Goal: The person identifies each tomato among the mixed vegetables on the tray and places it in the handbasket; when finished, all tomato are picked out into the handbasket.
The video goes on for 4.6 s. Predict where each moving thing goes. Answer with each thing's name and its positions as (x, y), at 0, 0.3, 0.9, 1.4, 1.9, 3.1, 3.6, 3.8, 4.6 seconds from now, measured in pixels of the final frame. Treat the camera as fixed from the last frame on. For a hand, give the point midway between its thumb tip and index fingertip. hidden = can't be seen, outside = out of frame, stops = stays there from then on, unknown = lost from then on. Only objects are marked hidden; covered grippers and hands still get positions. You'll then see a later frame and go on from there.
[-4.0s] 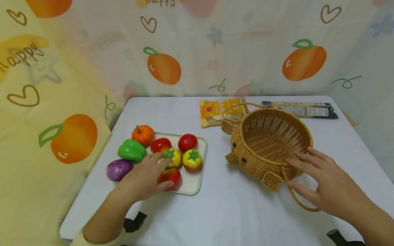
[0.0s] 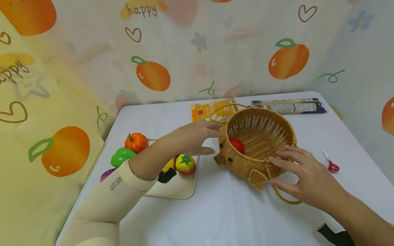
red and yellow tomato: (185, 164) (185, 164) (187, 166) (187, 166) (189, 162) (216, 132) (241, 130) (245, 137) (262, 149)
left hand: (216, 146) (200, 157) (190, 169) (188, 171) (190, 165) (217, 135) (240, 134) (244, 137) (247, 142)

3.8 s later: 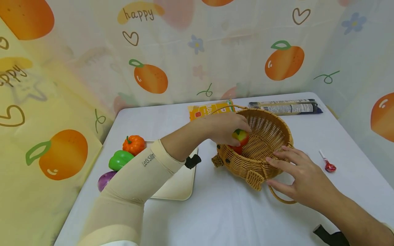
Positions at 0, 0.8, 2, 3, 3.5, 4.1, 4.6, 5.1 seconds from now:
red and yellow tomato: (239, 137) (255, 142) stops
red and yellow tomato: (177, 148) (177, 148) (177, 148) (179, 150) (179, 149) (189, 142) (206, 135) (232, 129)
left hand: (241, 139) (244, 143) (206, 141) (183, 151) (182, 151) (191, 145) (208, 138) (233, 133)

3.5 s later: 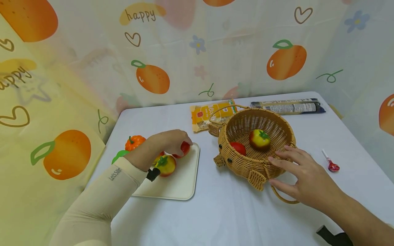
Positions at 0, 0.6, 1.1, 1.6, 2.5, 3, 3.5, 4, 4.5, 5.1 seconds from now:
red and yellow tomato: (181, 149) (191, 142) (208, 135) (234, 129) (247, 139) (266, 159) stops
left hand: (184, 151) (193, 145) (210, 138) (234, 133) (246, 141) (240, 139) (212, 143) (188, 153) (172, 161) (168, 166)

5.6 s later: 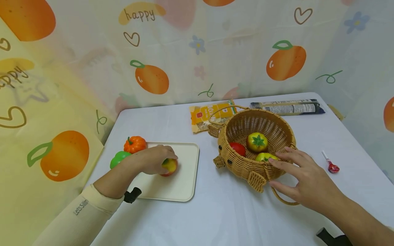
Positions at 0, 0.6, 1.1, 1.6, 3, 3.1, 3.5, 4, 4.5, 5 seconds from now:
red and yellow tomato: (168, 165) (180, 159) (195, 147) (213, 137) (252, 141) (252, 141) (251, 156) stops
left hand: (170, 166) (181, 160) (194, 151) (211, 140) (248, 144) (248, 143) (244, 141) (229, 139) (202, 139) (174, 148)

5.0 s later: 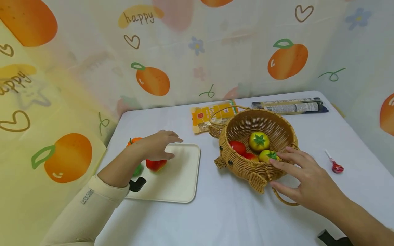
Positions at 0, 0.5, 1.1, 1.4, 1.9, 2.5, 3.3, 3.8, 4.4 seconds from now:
red and yellow tomato: (156, 162) (157, 161) (158, 160) (159, 159) (165, 154) (180, 145) (213, 128) (238, 130) (247, 141)
left hand: (175, 149) (160, 159) (159, 161) (161, 160) (167, 156) (182, 147) (215, 132) (239, 134) (246, 144)

